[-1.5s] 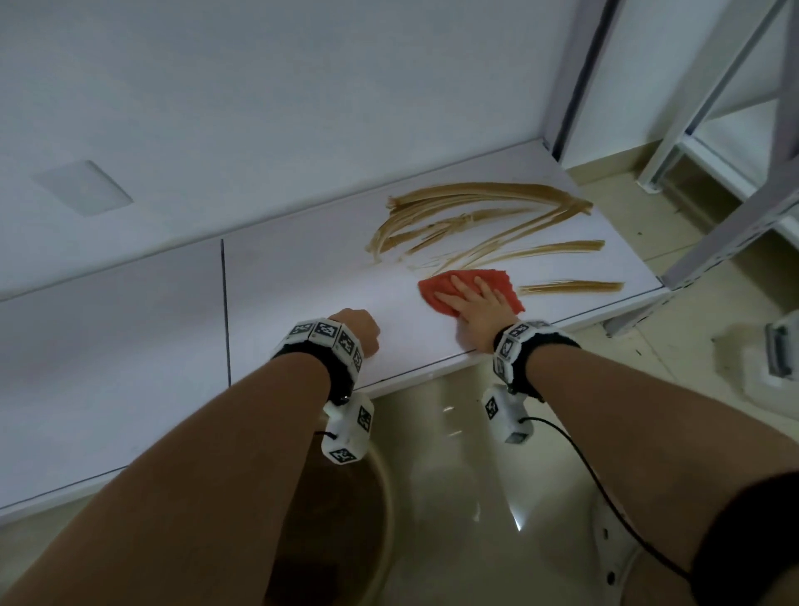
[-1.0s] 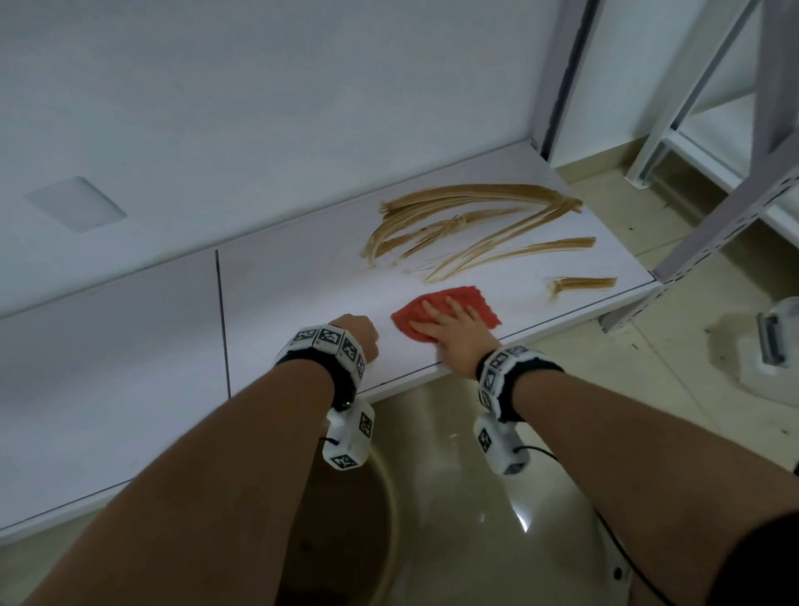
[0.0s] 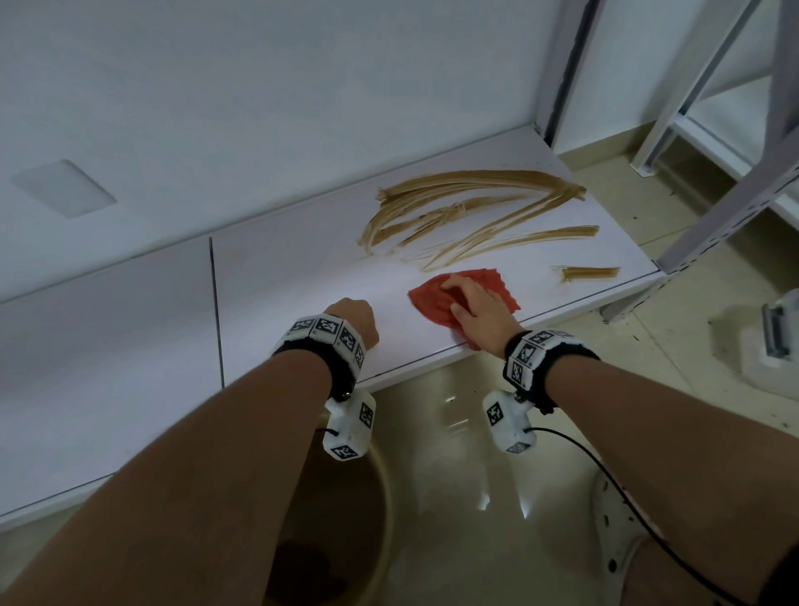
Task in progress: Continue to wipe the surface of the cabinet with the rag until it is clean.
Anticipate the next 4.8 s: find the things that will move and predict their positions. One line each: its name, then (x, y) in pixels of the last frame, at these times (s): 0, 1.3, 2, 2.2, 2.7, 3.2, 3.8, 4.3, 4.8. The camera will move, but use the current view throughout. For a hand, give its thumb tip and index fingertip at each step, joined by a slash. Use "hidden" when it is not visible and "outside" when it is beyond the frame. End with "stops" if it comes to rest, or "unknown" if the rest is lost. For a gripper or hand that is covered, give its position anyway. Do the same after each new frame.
red rag: (463, 297) (499, 276) (494, 292) (501, 282) (502, 298) (558, 266) (529, 280) (502, 282) (606, 246)
left hand: (360, 327)/(363, 327) (401, 317)/(399, 320) (400, 312)/(401, 312) (400, 310)/(401, 307) (400, 311)/(399, 312) (396, 309)/(397, 308) (395, 305)/(395, 309) (398, 306)/(400, 309) (401, 298)/(400, 303)
right hand: (451, 305)/(438, 286) (489, 296)/(474, 273) (480, 312)/(465, 285) (493, 305)/(475, 280) (485, 325)/(474, 292) (539, 287)/(532, 263) (518, 305)/(505, 280) (486, 306)/(468, 280) (588, 271)/(587, 236)

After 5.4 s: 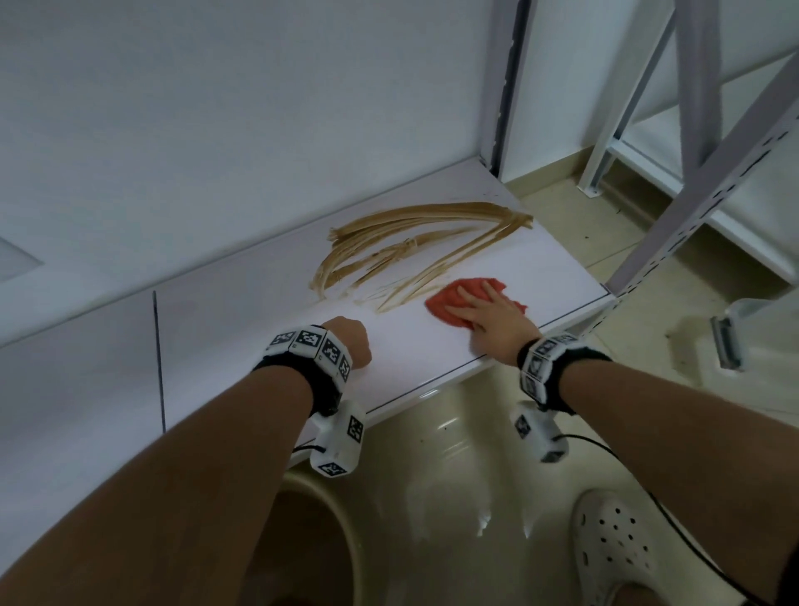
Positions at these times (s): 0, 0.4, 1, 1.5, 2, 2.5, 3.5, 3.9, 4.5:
red rag: (471, 301) (512, 263) (505, 284) (402, 329) (428, 302) (396, 336) (276, 316) (322, 303) (291, 326)
left hand: (357, 347)/(354, 351) (349, 351)/(357, 346) (347, 352)/(349, 351) (342, 348)/(363, 347) (332, 349)/(359, 340) (346, 322)/(363, 304) (300, 327)/(296, 291) (339, 322)/(325, 281) (302, 328)/(298, 299)
right hand: (476, 333)/(442, 297) (499, 302)/(482, 259) (496, 316)/(475, 275) (418, 356)/(375, 338) (417, 339)/(398, 300) (444, 322)/(442, 310) (447, 334)/(453, 323) (443, 328)/(449, 321) (437, 325)/(444, 317)

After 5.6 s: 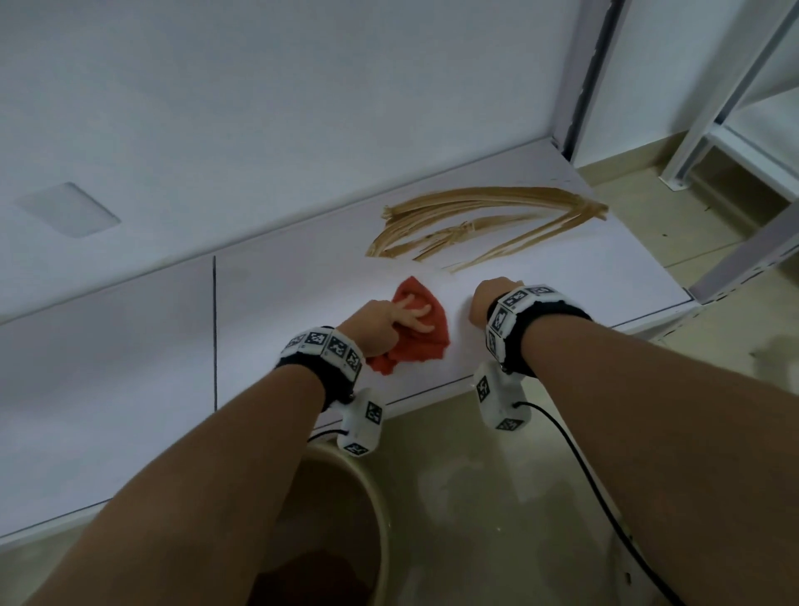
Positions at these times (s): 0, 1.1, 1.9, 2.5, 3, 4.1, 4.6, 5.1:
red rag: (413, 325) (392, 292) (397, 311) (493, 282) (434, 275) (496, 276) (482, 256) (472, 278)
left hand: (392, 334)/(432, 324) (397, 314)/(416, 287) (334, 331)/(329, 325) (332, 323)/(331, 336) (334, 326)/(335, 332) (340, 316)/(337, 324) (392, 297)/(395, 297) (401, 291)/(398, 299)
right hand: (479, 324)/(487, 323) (463, 287)/(454, 275) (357, 315)/(373, 278) (475, 302)/(464, 262) (418, 289)/(404, 259) (472, 288)/(461, 255) (460, 267)/(449, 240) (452, 290)/(437, 265)

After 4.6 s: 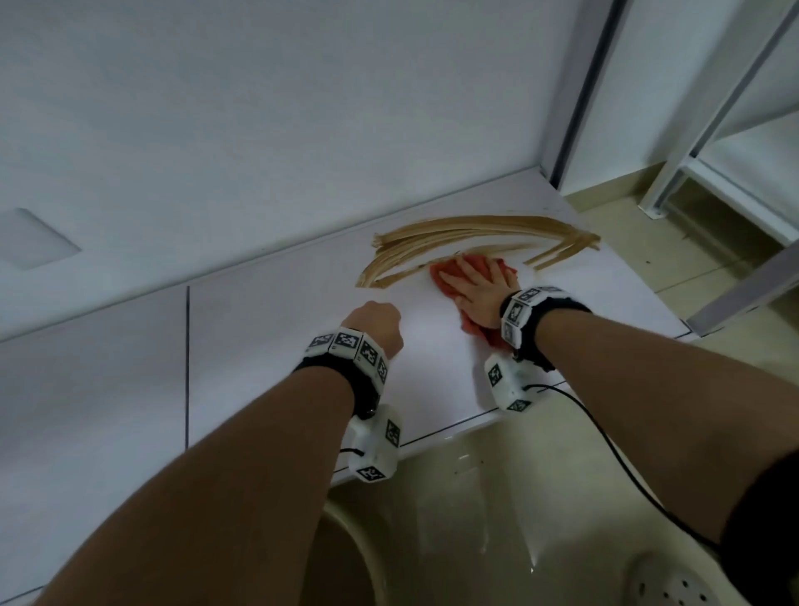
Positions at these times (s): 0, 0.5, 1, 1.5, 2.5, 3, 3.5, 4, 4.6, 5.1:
red rag: (476, 289) (467, 313) (546, 286) (500, 286) (580, 278) (573, 245) (565, 240) (500, 274) (311, 353) (242, 390)
left hand: (384, 335)/(387, 333) (394, 328)/(391, 336) (393, 332)/(392, 340) (388, 335)/(386, 341) (388, 330)/(385, 341) (387, 329)/(384, 338) (390, 322)/(388, 334) (377, 331)/(387, 326) (224, 375)/(231, 319) (188, 359)/(191, 369)
right hand: (454, 300)/(441, 272) (448, 326)/(430, 299) (518, 286)/(513, 259) (477, 296)/(468, 265) (561, 279)/(570, 252) (549, 250)/(569, 226) (540, 254)/(545, 217) (478, 286)/(477, 240) (307, 346)/(298, 308) (261, 335)/(236, 375)

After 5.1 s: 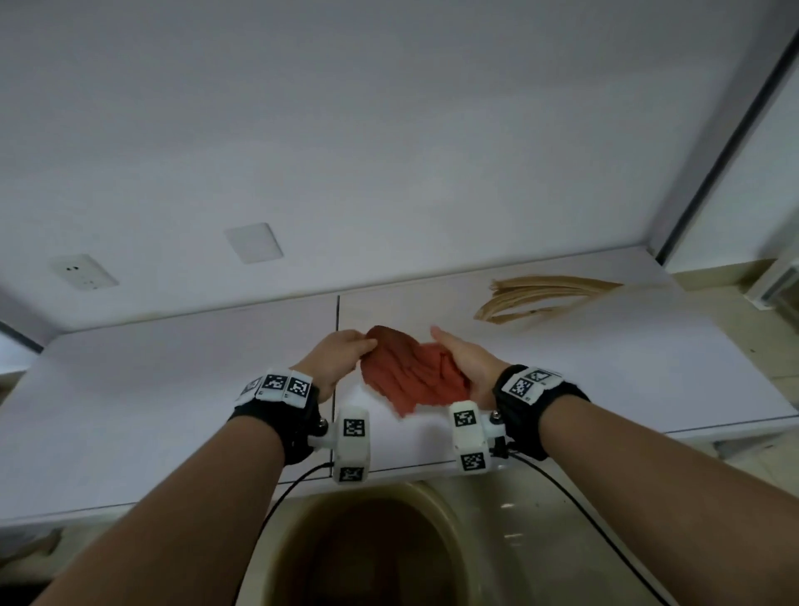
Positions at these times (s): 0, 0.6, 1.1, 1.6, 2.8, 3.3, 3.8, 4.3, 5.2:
red rag: (411, 371) (403, 340) (460, 357) (475, 375) (458, 320) (452, 340) (525, 328) (480, 319) (480, 343)
left hand: (377, 341)/(378, 349) (398, 325)/(400, 318) (391, 341)/(408, 341) (385, 365)/(401, 363) (410, 371)/(413, 368) (409, 369)/(412, 366) (413, 370)/(415, 361) (409, 371)/(412, 360) (429, 387)/(436, 370)
right hand: (432, 334)/(410, 359) (426, 310)/(407, 336) (457, 328)/(460, 334) (457, 395)/(446, 362) (464, 341)/(436, 320) (455, 358)/(424, 341) (516, 348)/(499, 320) (482, 336)/(455, 318) (491, 365)/(455, 347)

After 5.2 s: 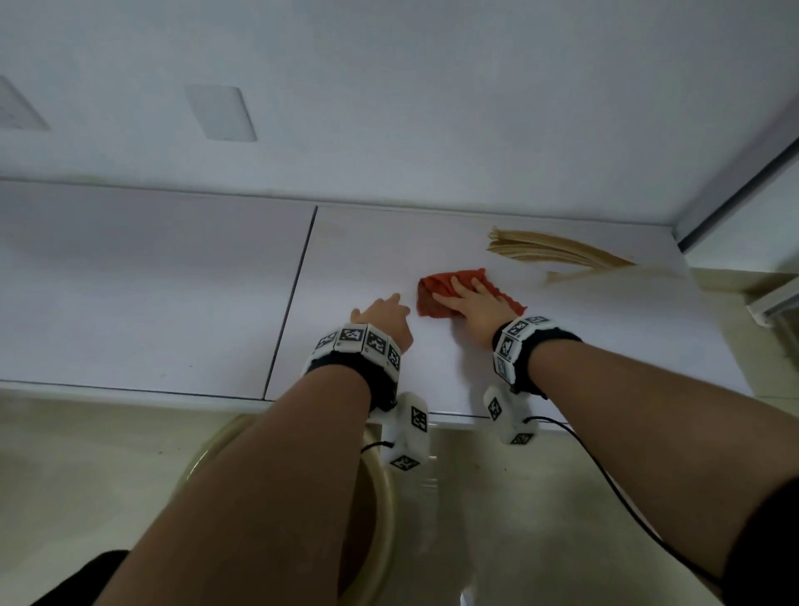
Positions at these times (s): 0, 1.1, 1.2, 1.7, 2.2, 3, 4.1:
red rag: (463, 294) (591, 300) (590, 293) (529, 302) (508, 280) (502, 296) (643, 299)
left hand: (393, 328)/(406, 311) (449, 350)/(448, 345) (447, 344)/(449, 338) (457, 347)/(452, 341) stops
right hand: (468, 320)/(435, 291) (581, 334)/(568, 293) (577, 323)/(566, 285) (535, 328)/(499, 301) (496, 300)/(491, 277) (492, 321)/(470, 295) (627, 323)/(619, 285)

